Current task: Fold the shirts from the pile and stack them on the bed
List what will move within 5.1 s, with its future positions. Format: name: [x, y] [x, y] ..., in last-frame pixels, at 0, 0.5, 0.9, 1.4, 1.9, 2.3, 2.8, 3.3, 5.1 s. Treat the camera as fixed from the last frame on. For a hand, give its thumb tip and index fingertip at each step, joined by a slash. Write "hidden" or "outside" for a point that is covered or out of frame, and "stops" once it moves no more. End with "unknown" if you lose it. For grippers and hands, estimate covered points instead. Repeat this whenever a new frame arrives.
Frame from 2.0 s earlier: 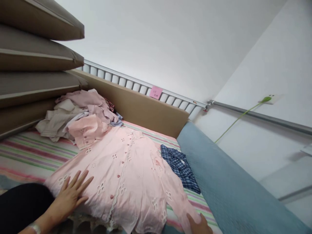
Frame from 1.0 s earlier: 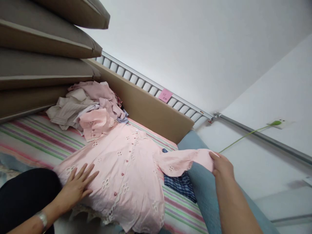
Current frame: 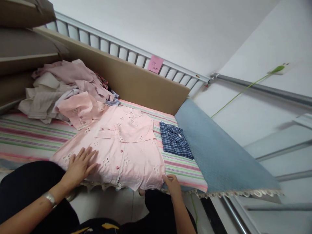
pink eyelet button-up shirt: [122, 148] [125, 145] [128, 146] [117, 142] [116, 142] [116, 141] [116, 145] [113, 146] [123, 130]
left hand: [96, 163]/[97, 151] [123, 139]/[126, 139] [129, 115]/[129, 115] [107, 109]/[109, 109] [102, 115]/[105, 115] [124, 150]/[129, 142] [133, 169]/[139, 159] [133, 179]/[141, 164] [152, 119]/[152, 116]
right hand: [165, 175]/[167, 177] [168, 174]/[169, 177] [166, 171]/[164, 170] [137, 172]/[136, 171] [128, 179]/[127, 180] [141, 184]/[141, 184] [137, 201]/[136, 205] [147, 188]/[149, 192] unknown

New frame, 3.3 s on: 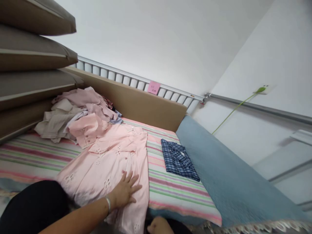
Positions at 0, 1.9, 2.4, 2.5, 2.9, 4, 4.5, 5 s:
pink eyelet button-up shirt: [115, 166] [124, 148] [122, 156] [121, 156] [120, 160] stops
left hand: [134, 205]/[142, 186] [153, 137]/[152, 133] [148, 155]/[146, 148] [134, 149]/[133, 143] unknown

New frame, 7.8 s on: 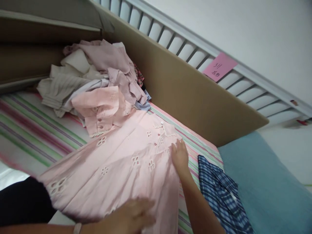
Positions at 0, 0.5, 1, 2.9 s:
pink eyelet button-up shirt: [129, 169] [130, 173] [129, 178] [120, 158]
right hand: [173, 144]/[177, 139] [163, 152]/[169, 147] [164, 152]/[169, 147] [126, 122]/[130, 121]

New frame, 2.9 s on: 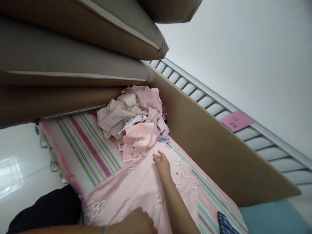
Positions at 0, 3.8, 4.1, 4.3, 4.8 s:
pink eyelet button-up shirt: [146, 192] [167, 192] [164, 212] outside outside
right hand: [156, 155]/[157, 153] [167, 145]/[169, 144] [169, 201]/[167, 193] outside outside

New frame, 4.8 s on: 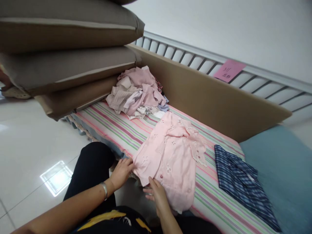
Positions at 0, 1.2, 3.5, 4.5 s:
right hand: [150, 176]/[147, 179] [171, 134]/[169, 135] [178, 170]/[178, 162] [196, 162]/[198, 156]

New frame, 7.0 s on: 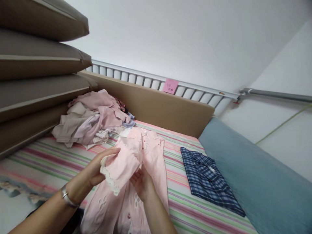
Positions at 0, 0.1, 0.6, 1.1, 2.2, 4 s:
pink eyelet button-up shirt: [136, 179] [139, 176] [137, 172] [136, 177] [136, 184] [140, 181]
left hand: [121, 153]/[122, 153] [118, 155]/[118, 155] [112, 182]/[109, 186] unknown
right hand: [143, 163]/[136, 166] [142, 154]/[135, 152] [143, 156]/[144, 153] [144, 159]/[146, 156] outside [169, 203]/[167, 198]

